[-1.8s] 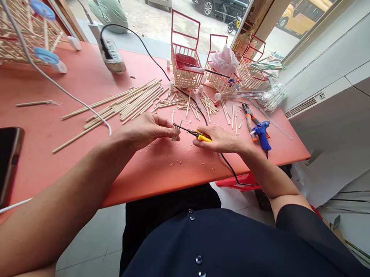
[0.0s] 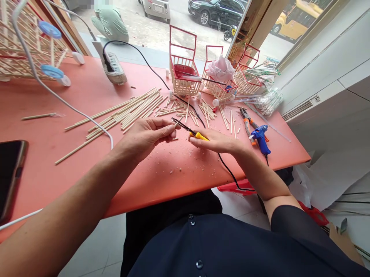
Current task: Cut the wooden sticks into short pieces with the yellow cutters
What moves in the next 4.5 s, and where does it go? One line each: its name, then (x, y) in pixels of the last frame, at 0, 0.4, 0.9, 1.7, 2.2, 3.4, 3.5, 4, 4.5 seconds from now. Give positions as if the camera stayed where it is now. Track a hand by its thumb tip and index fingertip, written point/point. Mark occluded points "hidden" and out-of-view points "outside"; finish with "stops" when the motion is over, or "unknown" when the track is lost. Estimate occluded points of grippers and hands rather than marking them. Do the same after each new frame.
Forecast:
left hand: (186, 130)/(177, 133) (187, 131)/(177, 135) (186, 131)/(176, 136) (177, 127)/(176, 134) (173, 123)/(177, 129) (182, 127)/(179, 131) (183, 128)/(179, 132) (188, 124)/(183, 130) (188, 124)/(183, 130)

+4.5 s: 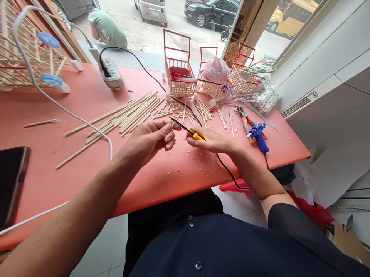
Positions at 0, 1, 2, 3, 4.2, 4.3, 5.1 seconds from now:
yellow-handled cutters: (193, 134) (195, 125) (199, 125) (197, 127) (197, 128) (197, 128) (207, 116)
short wooden stick: (174, 123) (174, 126) (167, 135) (170, 141) stops
left hand: (182, 124)/(179, 130) (185, 126)/(180, 131) (167, 133)/(168, 135) (166, 138)/(174, 136) (164, 137)/(171, 135) (162, 135)/(169, 134) (131, 118)/(136, 119)
right hand: (180, 142)/(189, 142) (184, 133)/(197, 137) (188, 132)/(197, 135) (186, 134)/(197, 136) (186, 135)/(196, 137) (185, 135)/(196, 137) (197, 117)/(202, 125)

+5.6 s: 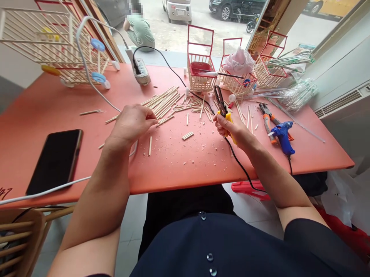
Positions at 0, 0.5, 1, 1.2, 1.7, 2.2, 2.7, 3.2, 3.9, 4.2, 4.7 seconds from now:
yellow-handled cutters: (224, 112) (221, 113) (219, 116) (219, 115) (220, 116) (219, 116) (219, 117) (218, 117) (217, 118) (216, 119) (214, 122)
short wooden stick: (150, 146) (148, 143) (179, 128) (186, 127) (186, 132) (186, 133) (188, 132) (188, 132) (188, 132) (186, 132) (183, 127)
left hand: (155, 121)/(155, 123) (146, 145)/(141, 151) (170, 131)/(170, 133) (180, 131)/(180, 133) (182, 133)/(182, 134) (180, 132)/(182, 133) (183, 135)/(184, 137) (183, 135)/(184, 136) (183, 134)/(183, 135) (180, 134)/(178, 135) (179, 131)/(178, 132)
right hand: (213, 114)/(218, 122) (212, 114)/(217, 123) (209, 117)/(215, 125) (211, 116)/(215, 125) (210, 116)/(216, 125) (209, 117)/(217, 126) (208, 117)/(216, 126) (206, 119)/(215, 127) (206, 119)/(214, 127) (204, 122)/(214, 128) (202, 124)/(210, 130)

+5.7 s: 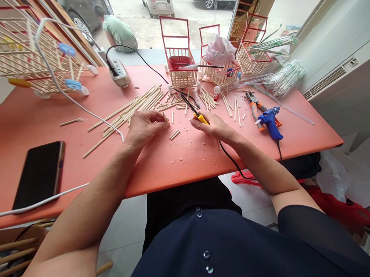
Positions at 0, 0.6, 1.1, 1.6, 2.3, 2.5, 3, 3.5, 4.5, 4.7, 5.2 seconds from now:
yellow-handled cutters: (198, 115) (196, 109) (185, 112) (186, 115) (194, 106) (193, 107) (194, 106) (196, 122) stops
short wooden stick: (165, 119) (176, 121) (175, 126) (178, 128) (184, 127) (184, 127) (178, 115) (170, 112) stops
short wooden stick: hidden hidden hidden hidden (187, 126) (186, 126) (181, 117) (174, 110) (175, 113) stops
left hand: (171, 125)/(167, 123) (187, 130)/(169, 120) (189, 134)/(172, 121) (188, 136)/(174, 124) (190, 129)/(188, 130) (191, 128)/(188, 130) (187, 122)/(182, 125) (178, 117)/(176, 122) (179, 119)/(175, 123) stops
right hand: (183, 120)/(196, 124) (180, 121)/(191, 118) (177, 126)/(182, 119) (179, 128)/(183, 122) (177, 124)/(187, 115) (175, 124)/(186, 115) (178, 115)/(188, 117) (181, 133)/(194, 134) stops

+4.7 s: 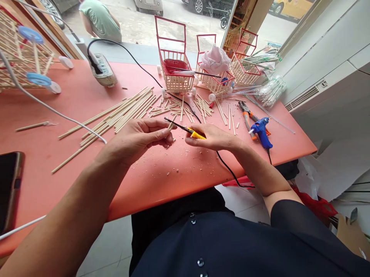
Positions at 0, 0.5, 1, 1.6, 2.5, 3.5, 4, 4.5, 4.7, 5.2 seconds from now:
short wooden stick: (171, 125) (170, 126) (170, 126) (170, 126) (169, 128) (156, 145) hidden hidden hidden hidden
left hand: (180, 131)/(172, 133) (179, 132)/(172, 132) (178, 133)/(172, 132) (179, 133)/(171, 133) (179, 136)/(173, 132) (174, 126)/(171, 122) (170, 126)/(173, 130) (169, 123)/(169, 132) (177, 121)/(174, 130) (180, 124)/(175, 130)
right hand: (181, 143)/(191, 141) (181, 143)/(190, 141) (181, 144)/(190, 141) (182, 143)/(190, 142) (182, 143)/(195, 143) (179, 137)/(197, 138) (176, 139)/(195, 140) (175, 137)/(187, 140) (177, 136)/(186, 136) (175, 139)/(185, 139)

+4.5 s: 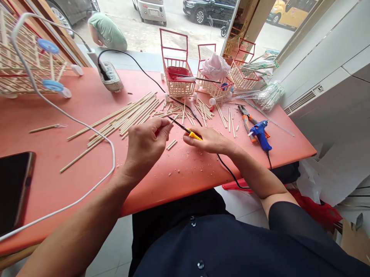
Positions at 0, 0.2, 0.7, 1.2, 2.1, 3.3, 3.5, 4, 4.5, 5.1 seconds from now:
left hand: (171, 125)/(171, 134) (179, 123)/(176, 132) (182, 126)/(177, 132) (183, 127)/(180, 133) (182, 126)/(180, 132) (182, 127)/(180, 134) (181, 129)/(177, 138) (181, 129)/(179, 136) (178, 129)/(181, 135) (178, 129)/(179, 135)
right hand: (177, 139)/(188, 142) (178, 138)/(187, 139) (177, 141)/(186, 141) (177, 140)/(186, 143) (176, 140)/(188, 142) (177, 140)/(184, 141) (177, 140)/(184, 141) (177, 141)/(183, 142) (178, 141)/(188, 142) (179, 142)/(196, 142)

